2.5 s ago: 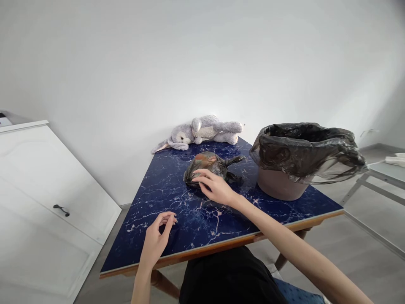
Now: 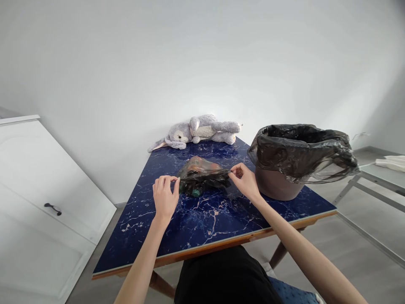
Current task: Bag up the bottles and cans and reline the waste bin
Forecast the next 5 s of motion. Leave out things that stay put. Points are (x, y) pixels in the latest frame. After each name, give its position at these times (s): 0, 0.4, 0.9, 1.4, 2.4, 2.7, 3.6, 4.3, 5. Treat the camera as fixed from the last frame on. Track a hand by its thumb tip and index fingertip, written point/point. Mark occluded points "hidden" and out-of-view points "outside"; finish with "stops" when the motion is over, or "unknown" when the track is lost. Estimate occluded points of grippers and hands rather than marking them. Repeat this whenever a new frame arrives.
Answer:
black plastic bag: (202, 177) (205, 176) (204, 180) (199, 186) (198, 192) (193, 195) (196, 198) (188, 209) (188, 211)
clear plastic bottle with teal cap: hidden hidden hidden hidden hidden hidden hidden (178, 203) (152, 194)
left hand: (179, 180)/(178, 181) (200, 188)/(201, 186) (187, 176)/(188, 179) (173, 187)/(175, 181) (188, 209)/(186, 216) (169, 217)/(168, 218) (185, 206)/(181, 193) (176, 209)/(169, 200) unknown
right hand: (231, 172)/(232, 172) (214, 196)/(212, 192) (213, 200)/(215, 202) (224, 213)/(219, 208) (217, 216)/(213, 209) (213, 211)/(215, 204) (211, 217)/(215, 218) (222, 206)/(220, 206) (225, 202)/(223, 201)

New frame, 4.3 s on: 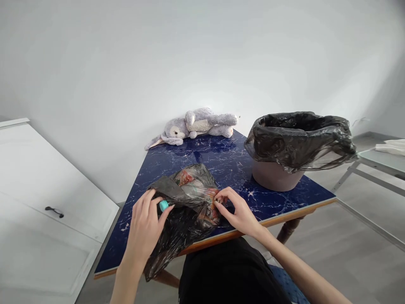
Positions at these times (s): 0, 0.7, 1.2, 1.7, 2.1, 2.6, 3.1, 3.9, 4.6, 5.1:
clear plastic bottle with teal cap: (172, 202) (146, 194) (129, 189) (130, 183) stops
orange soda can: (209, 209) (209, 209) (209, 209) (209, 209) (209, 209) (209, 209) (209, 213) (173, 214) (126, 216) (128, 209)

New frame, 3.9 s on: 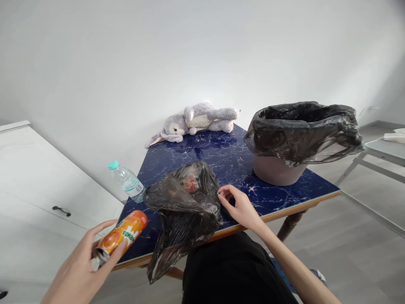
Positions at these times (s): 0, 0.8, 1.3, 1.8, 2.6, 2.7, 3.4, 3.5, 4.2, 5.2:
black plastic bag: (182, 209) (183, 211) (183, 211) (184, 210) (186, 209) (186, 209) (183, 210) (183, 210) (186, 204) (196, 199)
orange soda can: (172, 212) (124, 216) (125, 208) (121, 205) stops
orange soda can: (188, 183) (188, 183) (188, 183) (188, 183) hidden hidden (177, 191) (172, 197) (121, 226) (113, 225)
right hand: (220, 195)/(219, 195) (220, 196)/(218, 195) (219, 196)/(219, 195) (219, 196)/(218, 195) (220, 196)/(218, 196) (219, 196)/(218, 196) (220, 196)/(218, 196) (220, 196)/(218, 195) (216, 201)/(211, 192) (228, 193)/(223, 184)

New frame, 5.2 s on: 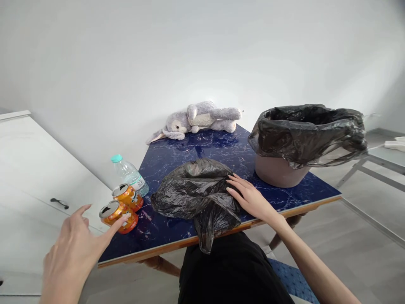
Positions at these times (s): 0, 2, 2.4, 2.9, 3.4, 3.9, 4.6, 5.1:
black plastic bag: (197, 196) (215, 214) (214, 215) (214, 216) (217, 216) (218, 222) (207, 220) (213, 211)
right hand: (230, 191)/(225, 182) (245, 178)/(242, 173) (245, 181)/(242, 176) (246, 183)/(242, 177) (245, 182)/(241, 178) (258, 191)/(254, 185) (214, 196)/(209, 183) (229, 186)/(229, 179)

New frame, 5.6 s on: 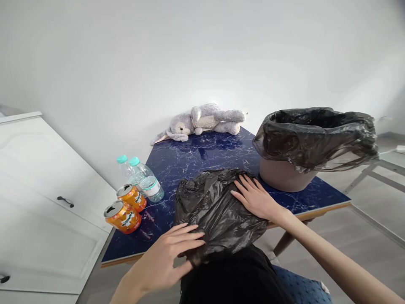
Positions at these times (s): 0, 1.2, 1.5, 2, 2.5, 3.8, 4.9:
black plastic bag: (216, 214) (215, 216) (212, 210) (210, 199) (202, 204) (212, 199) (235, 223)
left hand: (190, 262)/(209, 240) (191, 246)/(210, 224) (183, 236)/(201, 228) (168, 199)/(170, 197) (222, 212)/(231, 193) (195, 197)/(195, 183) (233, 250)/(240, 220)
right hand: (235, 195)/(233, 182) (240, 194)/(241, 180) (240, 195)/(240, 182) (255, 198)/(251, 197) (248, 185)/(250, 186) (233, 194)/(232, 181) (278, 237)/(268, 235)

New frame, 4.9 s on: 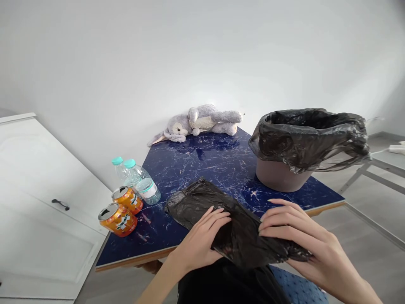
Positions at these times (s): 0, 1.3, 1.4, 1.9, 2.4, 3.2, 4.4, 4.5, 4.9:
black plastic bag: (231, 225) (196, 209) (196, 210) (196, 208) (196, 206) (210, 181) (238, 155) (240, 154) (244, 153)
left hand: (229, 253)/(236, 222) (199, 239)/(213, 221) (194, 230)/(201, 228) (202, 222)/(204, 200) (202, 227)/(205, 204) (189, 222)/(191, 208) (191, 222)/(194, 214) stops
right hand: (273, 240)/(262, 238) (201, 207)/(196, 183) (210, 226)/(197, 195) (203, 193)/(203, 188) (187, 230)/(184, 205) (209, 183)/(208, 175) (223, 164)/(231, 160) (225, 162)/(236, 159) (212, 171)/(218, 163)

